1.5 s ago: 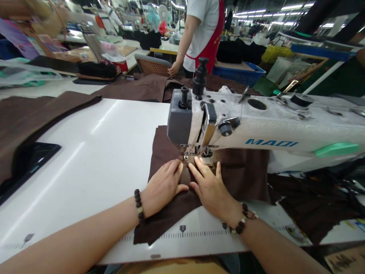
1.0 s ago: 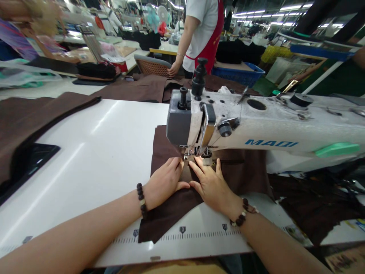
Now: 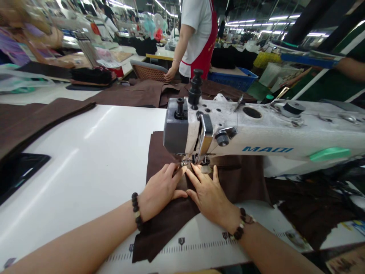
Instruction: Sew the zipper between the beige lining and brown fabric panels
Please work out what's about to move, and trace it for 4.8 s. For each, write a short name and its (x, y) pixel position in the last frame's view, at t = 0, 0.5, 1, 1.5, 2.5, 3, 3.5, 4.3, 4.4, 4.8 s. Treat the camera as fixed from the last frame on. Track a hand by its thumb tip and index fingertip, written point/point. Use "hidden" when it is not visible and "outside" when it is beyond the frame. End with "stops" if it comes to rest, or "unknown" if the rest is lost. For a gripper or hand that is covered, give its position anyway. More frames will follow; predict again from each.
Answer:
left hand: (188, 196)/(184, 170) (187, 195)/(181, 169) (186, 194)/(181, 169) (185, 194)/(179, 169) (186, 193)/(180, 168) (185, 191)/(181, 169) (186, 190)/(182, 169) (187, 190)/(182, 168) (186, 190)/(182, 167) (188, 187)/(181, 169)
right hand: (187, 189)/(185, 170) (189, 187)/(186, 170) (187, 187)/(186, 169) (286, 78)/(270, 60) unknown

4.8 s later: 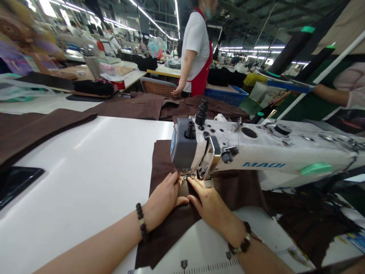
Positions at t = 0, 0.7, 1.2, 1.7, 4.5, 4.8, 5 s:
brown fabric panel with zipper: (201, 196) (202, 196) (199, 202) (192, 225) (189, 226) stops
left hand: (190, 201)/(182, 183) (188, 199)/(183, 178) (180, 192)/(181, 182) (187, 212)/(187, 188) stops
right hand: (192, 194)/(187, 178) (191, 192)/(188, 178) (209, 210)/(207, 195) (195, 201)/(189, 184) unknown

